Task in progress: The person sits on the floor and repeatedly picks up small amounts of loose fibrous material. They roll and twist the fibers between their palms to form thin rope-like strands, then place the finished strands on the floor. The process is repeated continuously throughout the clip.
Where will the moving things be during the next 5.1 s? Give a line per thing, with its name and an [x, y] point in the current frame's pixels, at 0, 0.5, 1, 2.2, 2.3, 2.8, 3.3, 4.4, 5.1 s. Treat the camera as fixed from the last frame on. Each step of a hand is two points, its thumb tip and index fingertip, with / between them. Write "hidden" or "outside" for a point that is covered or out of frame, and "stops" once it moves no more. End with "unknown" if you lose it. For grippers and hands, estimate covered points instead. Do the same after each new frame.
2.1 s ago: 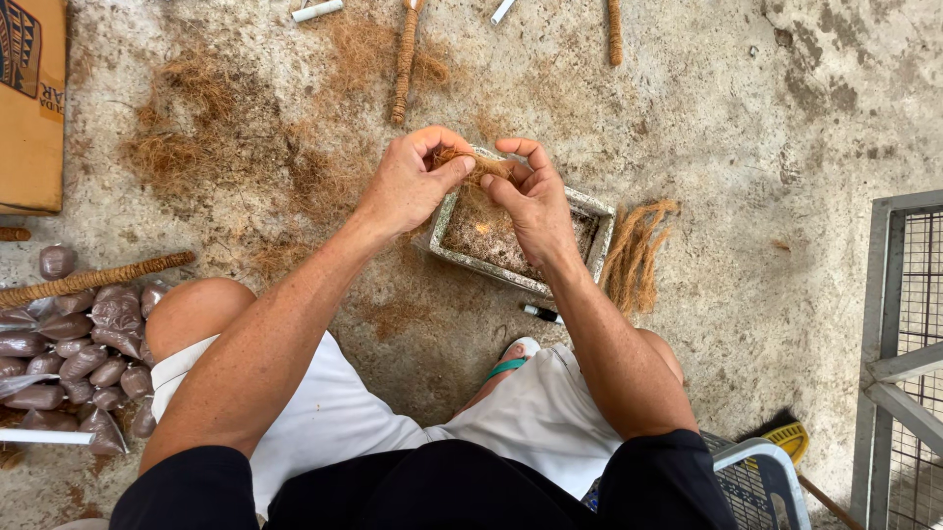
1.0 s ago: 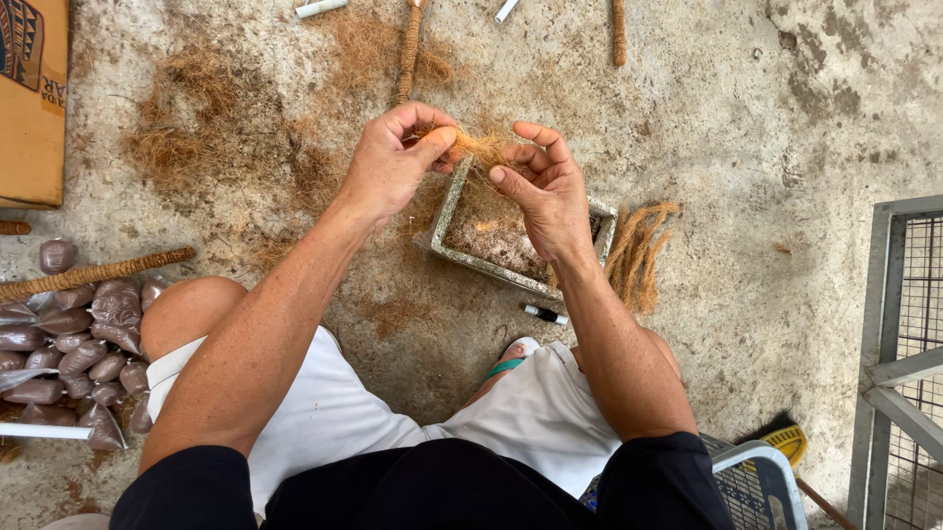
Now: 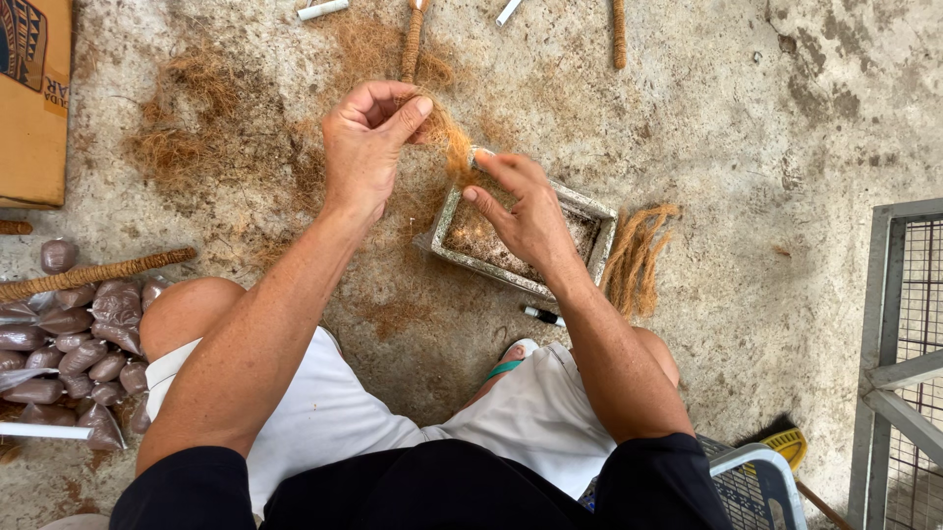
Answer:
small coir tuft rolled into a strand: [446, 135] [485, 153] [457, 155] [546, 198] [539, 182] [496, 123] [507, 174] [556, 164] [483, 164]
left hand: [426, 105]/[418, 93] [476, 164]/[470, 121] [440, 99]/[461, 68] [534, 217]/[546, 197] [528, 189]/[543, 170] [471, 130]/[474, 82] [475, 141]/[480, 98] [529, 198]/[541, 181] [462, 120]/[471, 87]
right hand: [468, 198]/[478, 156] [489, 170]/[488, 149] [458, 194]/[453, 155] [636, 134]/[611, 89] [609, 125]/[584, 91] [488, 156]/[481, 137] [515, 194]/[485, 156] [599, 140]/[573, 114] [495, 183]/[481, 158]

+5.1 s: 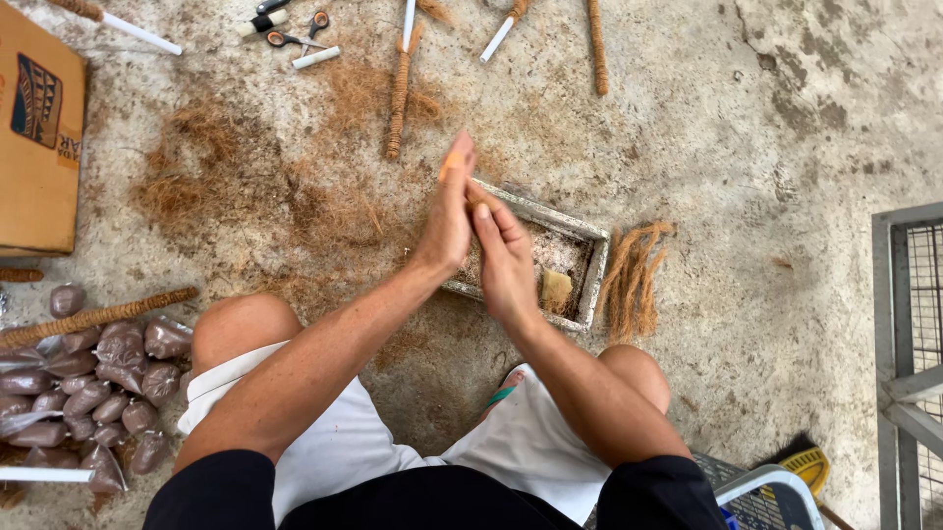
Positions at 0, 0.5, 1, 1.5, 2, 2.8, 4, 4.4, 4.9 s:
small coir tuft rolled into a strand: [474, 199] [547, 224] [504, 186] [706, 223] hidden hidden hidden hidden hidden
coir-wrapped white pole: [401, 71] [401, 71] [401, 71] [401, 71] [401, 71] [401, 71] [472, 86] [528, 88] [528, 88]
left hand: [453, 160]/[460, 130] [543, 253]/[550, 216] [501, 205]/[503, 197] [465, 213]/[455, 186] [429, 231]/[421, 204] [356, 235]/[348, 224] [482, 120]/[483, 125] [519, 125]/[497, 107] [405, 185]/[390, 163]
right hand: [486, 215]/[472, 193] [609, 178]/[591, 136] [506, 204]/[499, 192] [709, 201]/[711, 192] [708, 207]/[720, 204] [483, 227]/[489, 212] [454, 248]/[453, 225] [457, 247]/[456, 221] [462, 233]/[462, 217]

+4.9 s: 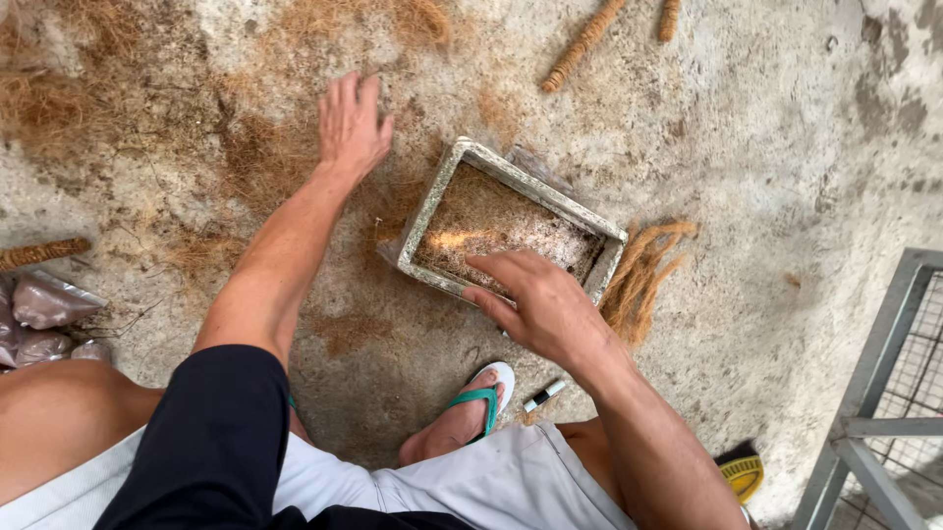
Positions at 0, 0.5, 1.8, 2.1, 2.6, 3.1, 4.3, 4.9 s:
loose heap of coir fibers: [368, 21] [368, 21] [380, 127] [348, 264] [360, 311] stops
left hand: [387, 118]/[369, 78] [399, 155]/[362, 84] [359, 139]/[349, 99] [355, 121]/[347, 80] [378, 153]/[349, 91] [376, 165]/[350, 107] stops
right hand: [465, 300]/[468, 261] [419, 136]/[423, 110] [377, 142]/[377, 116] [338, 282]/[324, 250] outside outside outside [407, 107]/[408, 50]

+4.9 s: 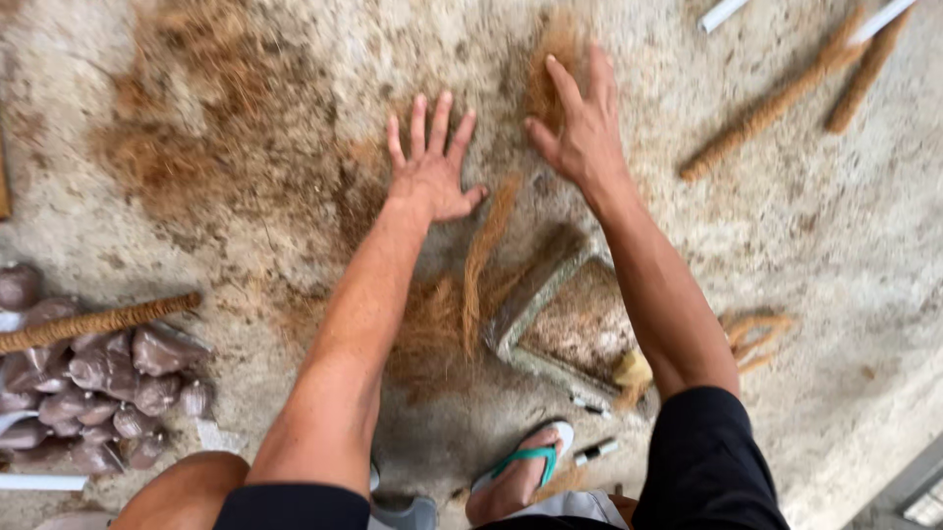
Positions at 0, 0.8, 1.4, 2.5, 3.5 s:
weathered rectangular tray: [586, 327] [586, 327] [589, 305] [698, 339] [602, 285]
yellow sponge-like block: [632, 370] [632, 370] [632, 370] outside [810, 388]
fluffy coir clump: [556, 71] [492, 294] [479, 276] hidden hidden
left hand: [483, 190]/[468, 108] [470, 269]/[469, 216] [481, 352]/[483, 305] outside/[409, 397] [381, 474]/[253, 323]
right hand: [536, 126]/[558, 58] [481, 340]/[495, 309] [575, 370]/[575, 370] outside [821, 488]/[853, 456]

